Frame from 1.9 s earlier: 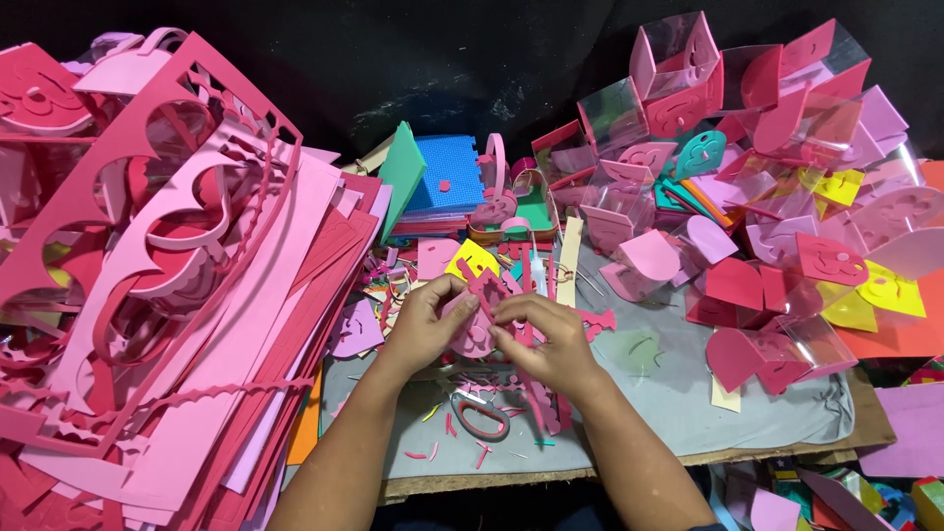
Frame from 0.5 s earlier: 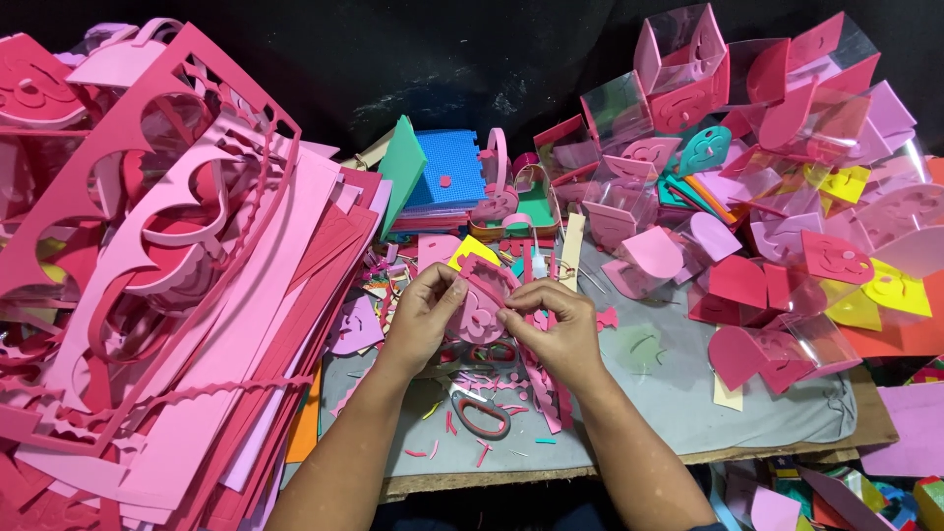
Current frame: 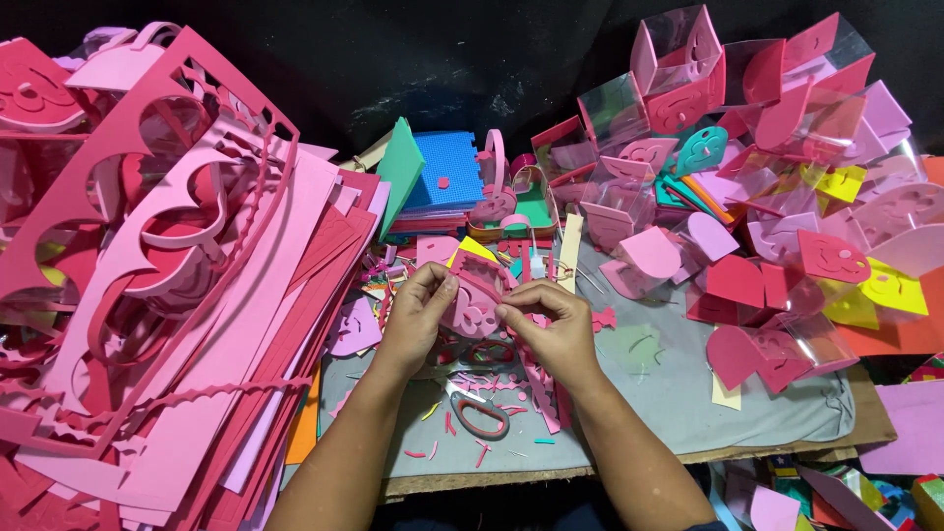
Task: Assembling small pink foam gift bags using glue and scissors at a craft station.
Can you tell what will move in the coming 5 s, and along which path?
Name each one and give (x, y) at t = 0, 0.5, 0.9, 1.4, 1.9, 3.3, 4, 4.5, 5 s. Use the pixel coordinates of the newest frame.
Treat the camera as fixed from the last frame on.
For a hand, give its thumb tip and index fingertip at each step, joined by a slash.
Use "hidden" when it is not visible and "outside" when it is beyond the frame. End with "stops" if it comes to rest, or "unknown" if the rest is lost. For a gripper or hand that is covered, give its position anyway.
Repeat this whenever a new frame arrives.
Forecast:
small pink foam gift bag with face: (475, 299) (474, 300) (467, 296) (467, 293) (468, 290) (462, 281) (461, 278) (458, 275) (452, 271)
left hand: (456, 277)/(461, 287) (455, 278)/(459, 287) (441, 269)/(446, 278) (439, 269)/(443, 277) (450, 273)/(460, 276) (442, 294)/(441, 274) (443, 292)/(440, 278) (444, 292)/(437, 274) (450, 284)/(431, 259)
right hand: (498, 308)/(502, 299) (493, 310)/(499, 302) (489, 311)/(494, 296) (487, 305)/(496, 298) (493, 297)/(500, 293) (486, 293)/(497, 296) (470, 300)/(486, 302) (469, 301)/(482, 301) (467, 303)/(474, 298)

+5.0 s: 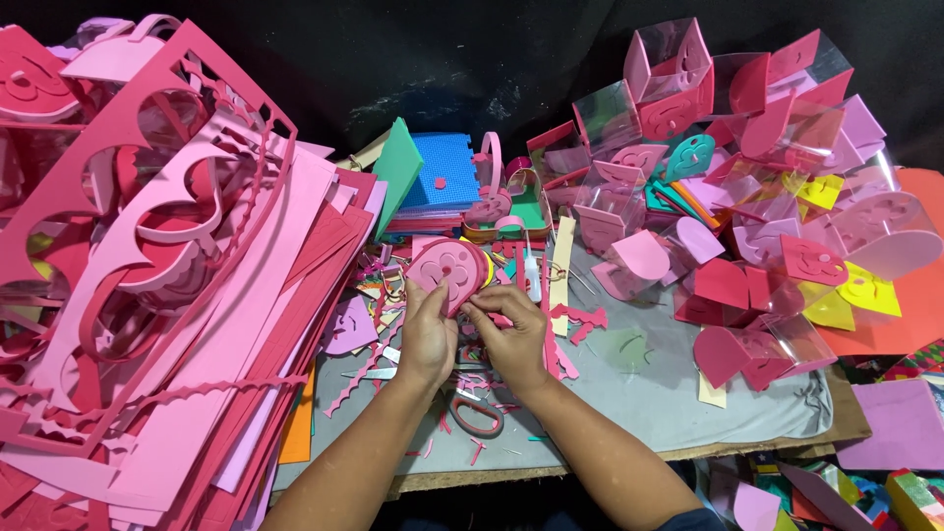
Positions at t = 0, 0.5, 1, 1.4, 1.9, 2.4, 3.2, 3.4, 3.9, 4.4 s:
small pink foam gift bag with face: (447, 273) (439, 269) (468, 285) (493, 294) (500, 283) (474, 280) (472, 274) (464, 277) (465, 277) (478, 261)
left hand: (444, 287)/(425, 261) (454, 288)/(422, 258) (477, 319)/(464, 266) (491, 328)/(477, 274) (485, 313)/(473, 271) (433, 273)/(417, 259) (477, 314)/(449, 257) (473, 313)/(443, 263) (479, 314)/(458, 266) (501, 333)/(443, 253)
right hand: (462, 305)/(470, 300) (463, 305)/(463, 296) (486, 315)/(516, 252) (494, 333)/(517, 259) (500, 325)/(535, 244) (516, 297)/(514, 287) (503, 306)/(514, 281) (494, 314)/(507, 289) (501, 302)/(507, 289) (497, 294)/(499, 273)

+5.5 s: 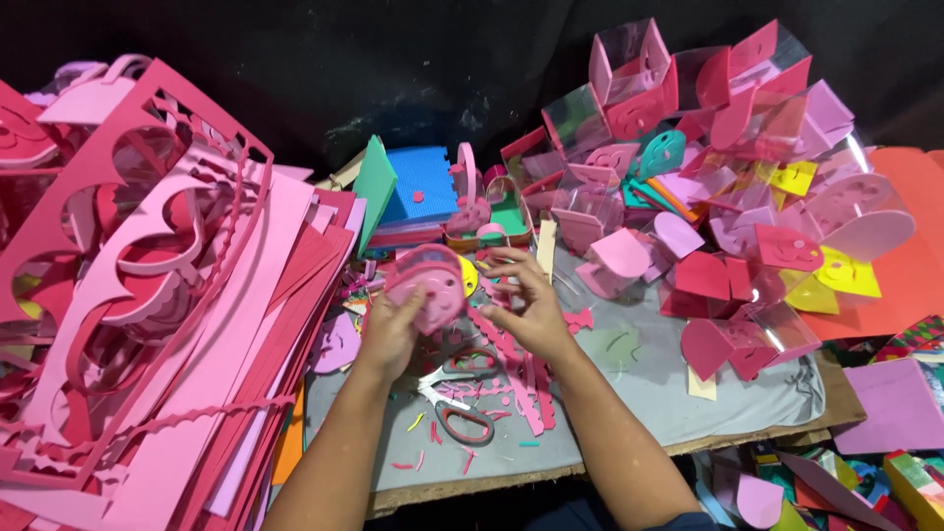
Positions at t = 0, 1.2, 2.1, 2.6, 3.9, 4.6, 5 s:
small pink foam gift bag with face: (428, 288) (379, 275) (413, 284) (446, 297) (451, 294) (417, 276) (417, 280)
long dark pink foam strip: (543, 388) (543, 388) (545, 328) (545, 348) (550, 368) (557, 326) (557, 330)
left hand: (424, 288)/(427, 276) (366, 277)/(368, 257) (412, 297)/(415, 280) (441, 302)/(445, 288) (458, 301)/(456, 294) (429, 290)/(423, 269) (417, 278)/(411, 266)
right hand: (476, 308)/(487, 275) (529, 312)/(532, 288) (543, 285)/(550, 269) (517, 294)/(519, 281) (486, 307)/(495, 257) (545, 295)/(548, 273) (518, 316)/(534, 319)

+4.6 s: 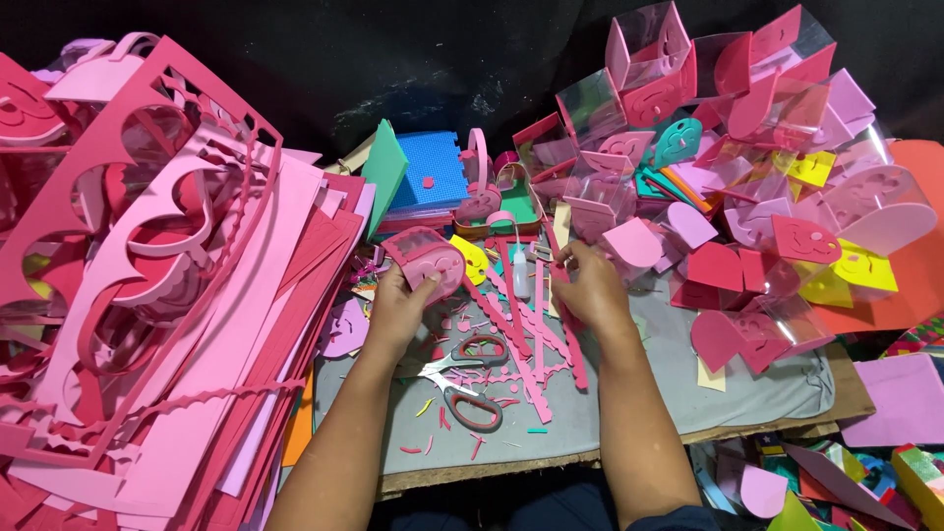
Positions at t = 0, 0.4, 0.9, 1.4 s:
long dark pink foam strip: (566, 317) (566, 322) (572, 311) (582, 300)
thin light pink foam strip: (538, 320) (538, 320) (554, 270) (565, 264)
right hand: (555, 286)/(558, 264) (527, 307)/(543, 310) (566, 257)/(557, 252) (572, 277)/(565, 271)

